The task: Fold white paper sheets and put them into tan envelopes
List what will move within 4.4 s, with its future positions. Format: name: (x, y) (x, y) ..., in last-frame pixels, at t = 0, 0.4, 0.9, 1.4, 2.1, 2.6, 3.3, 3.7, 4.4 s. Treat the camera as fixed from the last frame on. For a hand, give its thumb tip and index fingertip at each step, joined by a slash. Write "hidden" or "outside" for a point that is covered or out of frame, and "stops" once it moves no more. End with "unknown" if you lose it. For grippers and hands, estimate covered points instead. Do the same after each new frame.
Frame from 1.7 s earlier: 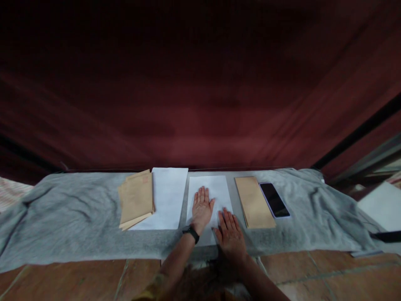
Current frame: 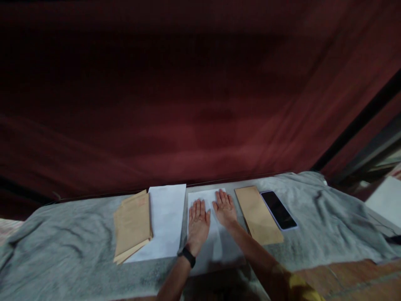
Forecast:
left hand: (206, 213)/(202, 202) (203, 240)/(197, 223) (200, 241)/(197, 225) (199, 251)/(196, 234) (217, 272)/(220, 248) (202, 274)/(198, 253) (212, 248)/(212, 228) (207, 242)/(201, 225) (210, 231)/(207, 215)
right hand: (215, 203)/(217, 192) (215, 203)/(217, 193) (207, 238)/(206, 224) (227, 251)/(229, 232) (220, 266)/(217, 245) (228, 265)/(230, 242) (216, 245)/(213, 229) (219, 241)/(222, 224) (218, 230)/(217, 215)

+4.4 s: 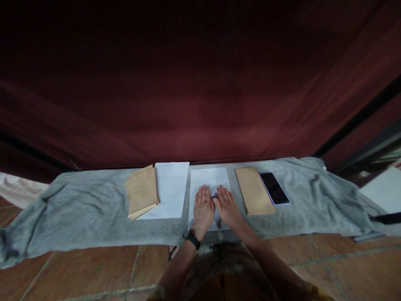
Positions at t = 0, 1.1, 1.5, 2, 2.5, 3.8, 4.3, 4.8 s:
left hand: (209, 202)/(207, 189) (203, 195)/(198, 184) (204, 195)/(198, 184) (203, 195)/(198, 184) (205, 193)/(199, 183) (208, 221)/(209, 207) unknown
right hand: (216, 201)/(216, 190) (207, 185)/(208, 177) (214, 177)/(217, 170) (217, 185)/(222, 175) (218, 201)/(221, 189) (218, 202)/(221, 188) (220, 204)/(220, 194) (235, 217)/(227, 208)

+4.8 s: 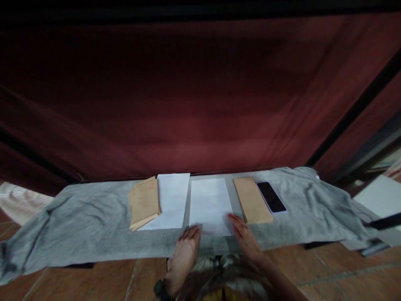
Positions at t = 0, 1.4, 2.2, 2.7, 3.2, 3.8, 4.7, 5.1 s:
left hand: (192, 239)/(202, 230) (194, 222)/(193, 228) (192, 223)/(193, 224) (192, 224)/(192, 221) (193, 223)/(192, 220) (217, 228)/(214, 213) (206, 226)/(199, 213) (203, 228)/(199, 213)
right hand: (235, 226)/(227, 217) (237, 222)/(235, 223) (234, 219)/(235, 210) (234, 220)/(235, 210) (221, 223)/(219, 211) (222, 225)/(219, 212) (225, 221)/(228, 207) (209, 227)/(208, 213)

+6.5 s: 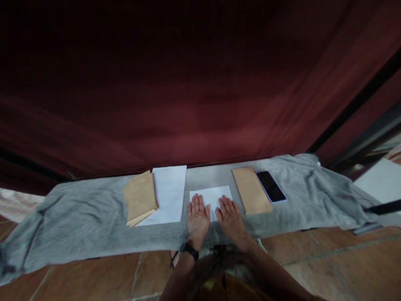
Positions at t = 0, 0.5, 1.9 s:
left hand: (207, 207)/(200, 196) (205, 209)/(202, 196) (212, 201)/(209, 191)
right hand: (219, 212)/(219, 200) (207, 204)/(206, 194) (219, 200)/(222, 190)

